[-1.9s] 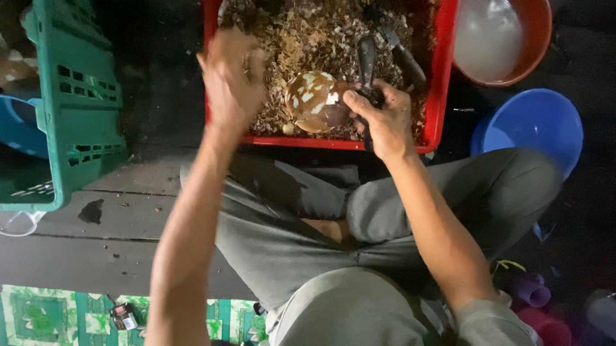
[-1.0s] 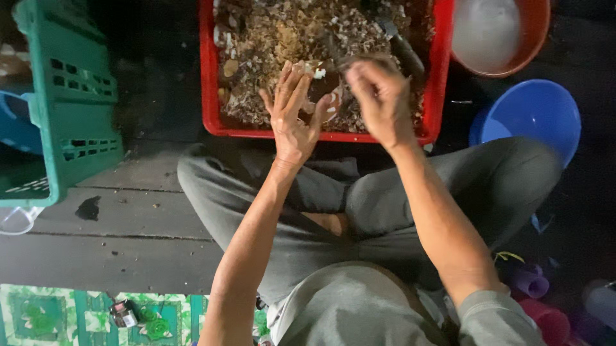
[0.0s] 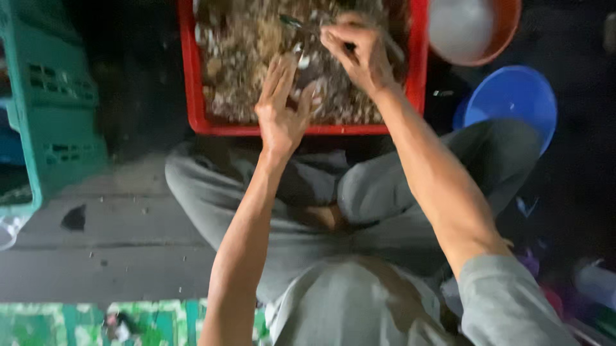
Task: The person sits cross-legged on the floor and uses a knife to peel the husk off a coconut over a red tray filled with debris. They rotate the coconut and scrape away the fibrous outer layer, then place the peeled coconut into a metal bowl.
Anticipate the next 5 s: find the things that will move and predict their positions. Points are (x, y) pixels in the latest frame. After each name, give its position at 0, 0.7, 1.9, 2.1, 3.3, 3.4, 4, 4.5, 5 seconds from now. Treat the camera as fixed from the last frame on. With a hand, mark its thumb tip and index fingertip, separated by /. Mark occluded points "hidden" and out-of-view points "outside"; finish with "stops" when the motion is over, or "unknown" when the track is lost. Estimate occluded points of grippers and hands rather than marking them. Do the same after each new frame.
dark-bladed peeling knife: (314, 30) (305, 39) (324, 26) (318, 66) (317, 65) (311, 72) (285, 78) (283, 81) (301, 62)
left hand: (307, 86)/(293, 60) (316, 87)/(301, 65) (316, 79)/(299, 53) (316, 79)/(302, 58) (321, 100)/(304, 59) (324, 95)/(302, 50) (313, 81)/(296, 59) (320, 85)/(302, 52) (319, 89)/(295, 58)
right hand: (315, 44)/(314, 38) (311, 47)/(308, 41) (327, 41)/(327, 32) (322, 68)/(324, 69) (327, 74)/(320, 70) (319, 80)/(319, 81) (307, 80)/(299, 76) (299, 87)/(295, 79) (315, 75)/(311, 68)

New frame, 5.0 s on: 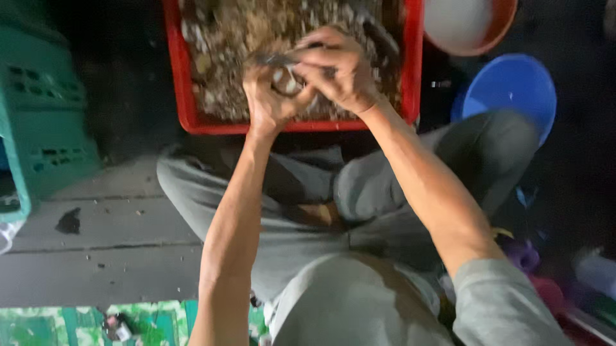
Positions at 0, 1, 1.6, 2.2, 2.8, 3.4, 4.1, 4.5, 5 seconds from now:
brown and white coconut: (286, 80) (293, 75) (291, 85) (292, 86) (293, 86) (290, 89) (293, 88) (299, 81) (297, 77)
dark-bladed peeling knife: (291, 60) (291, 50) (315, 36) (317, 73) (311, 67) (286, 71) (298, 55) (298, 46) (291, 47)
left hand: (311, 86)/(286, 56) (317, 82)/(292, 51) (318, 85)/(291, 57) (309, 91)/(281, 70) (316, 87)/(288, 60) (313, 89)/(298, 67) (310, 84)/(294, 66) (311, 77)/(295, 52) (307, 74)/(297, 60)
right hand: (305, 73)/(301, 65) (305, 59)/(302, 48) (322, 35)/(317, 28) (315, 85)/(318, 69) (323, 75)/(319, 71) (300, 75)/(303, 71) (305, 54)/(306, 55) (306, 55)/(305, 48) (301, 59)/(300, 51)

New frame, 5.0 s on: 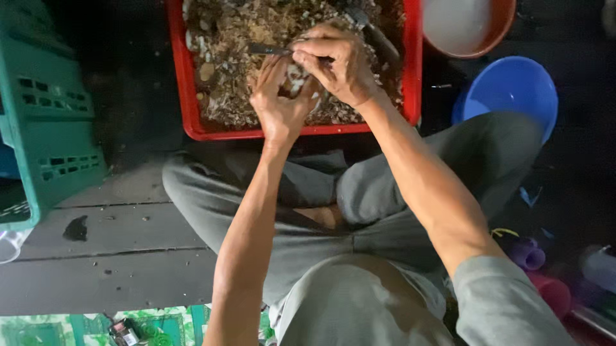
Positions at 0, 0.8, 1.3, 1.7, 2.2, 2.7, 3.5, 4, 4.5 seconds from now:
dark-bladed peeling knife: (288, 51) (309, 55) (299, 60) (297, 68) (295, 64) (288, 64) (320, 72) (325, 75) (290, 65)
left hand: (305, 77)/(294, 63) (317, 91)/(294, 69) (310, 92)/(296, 66) (309, 93)/(295, 67) (308, 87)/(293, 57) (308, 87)/(292, 54) (294, 94)/(275, 63) (310, 100)/(281, 60) (307, 92)/(286, 69)
right hand: (297, 62)/(296, 54) (319, 62)/(314, 59) (303, 72)/(300, 67) (302, 74)/(300, 76) (301, 67)/(301, 65) (298, 67)/(295, 58) (330, 79)/(326, 85) (336, 81)/(331, 90) (294, 77)/(293, 75)

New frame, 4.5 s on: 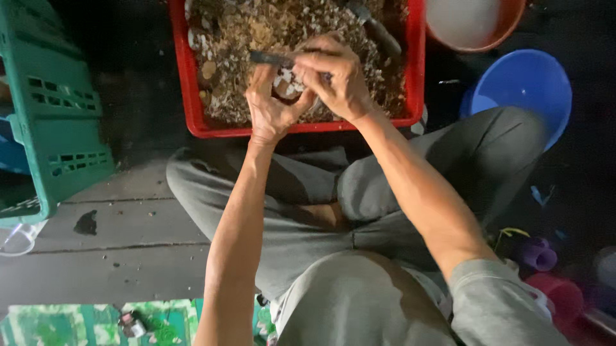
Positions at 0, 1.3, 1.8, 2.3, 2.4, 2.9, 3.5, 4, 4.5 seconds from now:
brown and white coconut: (289, 82) (291, 80) (288, 94) (288, 94) (288, 94) (289, 89) (298, 89) (296, 88) (291, 88)
dark-bladed peeling knife: (290, 62) (322, 59) (334, 94) (334, 94) (334, 94) (334, 94) (334, 94) (333, 85) (343, 53)
left hand: (309, 89)/(288, 67) (313, 90)/(280, 53) (305, 52)/(276, 22) outside (240, 21)/outside (305, 120)/(279, 63) (313, 112)/(267, 57) (319, 119)/(270, 52) (307, 90)/(248, 31)
right hand: (295, 74)/(295, 73) (323, 64)/(320, 59) (390, 38)/(382, 46) (445, 26)/(436, 29) (422, 26)/(415, 25) (330, 105)/(338, 81) (335, 98)/(335, 82) (331, 85)/(333, 84) (349, 63)/(345, 65)

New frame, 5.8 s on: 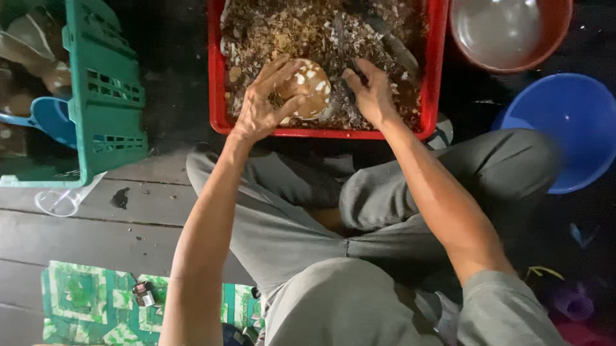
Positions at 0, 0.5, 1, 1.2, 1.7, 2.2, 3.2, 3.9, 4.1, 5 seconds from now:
brown and white coconut: (302, 89) (307, 85) (312, 84) (307, 84) (309, 88) (312, 91) (312, 80) (313, 97) (316, 90) (312, 86)
dark-bladed peeling knife: (346, 58) (335, 67) (323, 50) (287, 74) (297, 69) (315, 64) (345, 62) (305, 80) (329, 55) (345, 59)
left hand: (309, 105)/(298, 58) (246, 66)/(251, 65) (333, 105)/(297, 53) (328, 100)/(301, 52) (334, 103)/(307, 57) (328, 113)/(298, 61) (338, 91)/(292, 49) (340, 108)/(312, 65) (330, 110)/(299, 61) (321, 108)/(300, 57)
right hand: (342, 71)/(355, 58) (349, 73)/(345, 67) (340, 69)/(334, 69) (307, 74)/(311, 73) (304, 71)/(305, 67) (321, 79)/(319, 74) (345, 82)/(341, 74) (317, 78)/(317, 74) (324, 75)/(321, 73) (344, 67)/(340, 64)

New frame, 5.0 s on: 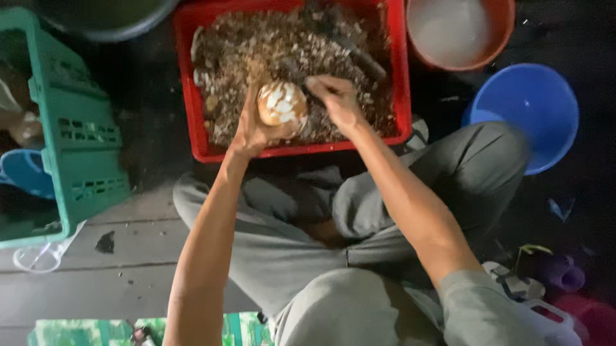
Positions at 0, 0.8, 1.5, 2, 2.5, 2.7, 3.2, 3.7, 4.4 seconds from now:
brown and white coconut: (282, 106) (281, 107) (282, 103) (285, 102) (281, 98) (288, 99) (285, 99) (285, 99) (289, 94)
dark-bladed peeling knife: (304, 80) (268, 98) (300, 87) (287, 101) (284, 90) (302, 79) (148, 133) (220, 99) (289, 66)
left hand: (293, 126)/(266, 79) (302, 109)/(275, 75) (305, 106)/(263, 65) (306, 130)/(269, 60) (305, 117)/(261, 68) (308, 120)/(262, 67) (352, 69)/(341, 11) (288, 130)/(280, 54) (302, 120)/(263, 69)
right hand: (310, 82)/(306, 80) (283, 90)/(283, 86) (299, 90)/(295, 83) (297, 99)/(295, 97) (292, 91)/(290, 90) (301, 82)/(297, 72) (162, 126)/(162, 123) (313, 6)/(310, 14) (294, 85)/(292, 80)

